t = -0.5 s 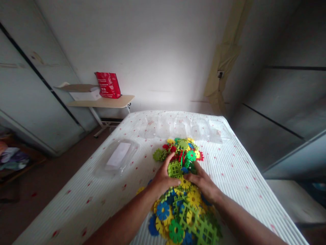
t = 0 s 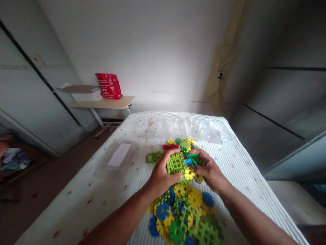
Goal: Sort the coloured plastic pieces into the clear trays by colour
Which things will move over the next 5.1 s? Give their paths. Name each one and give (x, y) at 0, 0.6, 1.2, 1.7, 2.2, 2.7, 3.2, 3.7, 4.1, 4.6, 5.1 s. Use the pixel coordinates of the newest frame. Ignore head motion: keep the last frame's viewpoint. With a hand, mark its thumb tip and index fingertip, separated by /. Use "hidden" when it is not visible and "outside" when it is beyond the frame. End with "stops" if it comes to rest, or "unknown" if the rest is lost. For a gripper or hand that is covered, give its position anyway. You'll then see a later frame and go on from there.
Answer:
left hand: (182, 175)/(179, 151) (195, 199)/(193, 166) (169, 158)/(160, 148) (181, 167)/(174, 148) (183, 167)/(179, 148) (189, 175)/(189, 156) (194, 201)/(190, 170) (170, 145)/(166, 144) (175, 140)/(170, 140) (178, 147)/(175, 138) (178, 148)/(176, 136)
right hand: (191, 170)/(191, 154) (195, 167)/(192, 159) (195, 152)/(195, 146) (185, 156)/(187, 147) (182, 153)/(181, 147) (190, 157)/(188, 150) (198, 173)/(200, 179) (194, 148)/(188, 142) (190, 147)/(185, 140) (182, 148)/(180, 138) (182, 151)/(181, 136)

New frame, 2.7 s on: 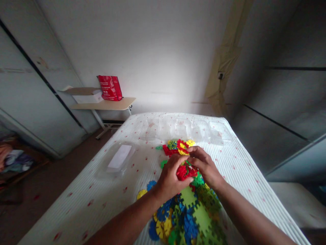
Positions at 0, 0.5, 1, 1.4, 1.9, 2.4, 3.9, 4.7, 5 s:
pile of coloured plastic pieces: (185, 192) (186, 192) (183, 191) (184, 189) (183, 188) (183, 188) (185, 191) (186, 198) (187, 200)
left hand: (189, 177)/(189, 158) (194, 204)/(190, 172) (170, 146)/(166, 146) (175, 142)/(171, 141) (178, 149)/(175, 140) (178, 149)/(176, 138) (199, 235)/(208, 215) (177, 180)/(179, 164) (173, 179)/(180, 169)
right hand: (190, 159)/(188, 152) (198, 176)/(200, 181) (195, 150)/(188, 144) (190, 148)/(185, 141) (182, 150)/(180, 140) (182, 153)/(181, 138) (191, 166)/(188, 163) (205, 171)/(204, 173) (217, 176)/(215, 177)

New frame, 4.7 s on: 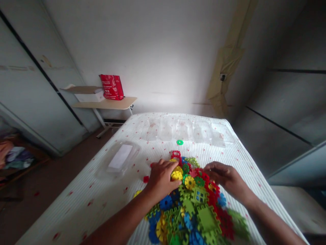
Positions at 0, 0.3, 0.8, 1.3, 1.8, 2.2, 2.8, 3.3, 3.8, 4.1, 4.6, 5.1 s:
pile of coloured plastic pieces: (187, 201) (188, 202) (186, 203) (188, 205) (191, 206) (186, 203) (182, 191) (181, 195) (183, 194) (185, 195) (187, 194) (188, 195)
left hand: (178, 181)/(180, 165) (174, 180)/(181, 171) (173, 174)/(179, 169) (191, 189)/(193, 193) (181, 230)/(183, 203) outside/(199, 224) (184, 208)/(194, 186) (168, 205)/(162, 180) (159, 182)/(154, 167) (172, 183)/(164, 167) (182, 186)/(174, 163) (182, 185)/(178, 168)
right hand: (207, 173)/(206, 175) (220, 178)/(216, 179) (229, 184)/(225, 185) (231, 191)/(226, 192) outside/(231, 205) outside/(216, 214) (208, 197)/(200, 178) (178, 194)/(175, 164) (215, 184)/(218, 166) (196, 184)/(197, 167) (187, 181)/(188, 163) unknown

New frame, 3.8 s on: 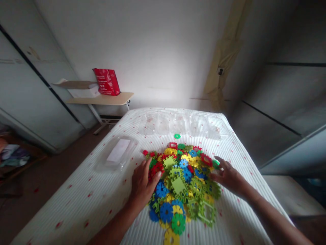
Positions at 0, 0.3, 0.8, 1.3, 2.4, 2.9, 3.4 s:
left hand: (157, 173)/(152, 160) (169, 174)/(162, 160) (179, 176)/(171, 155) (179, 175)/(175, 160) (170, 151)/(161, 142) (169, 160)/(166, 147) unknown
right hand: (211, 174)/(213, 158) (193, 174)/(194, 159) (184, 171)/(185, 156) unknown

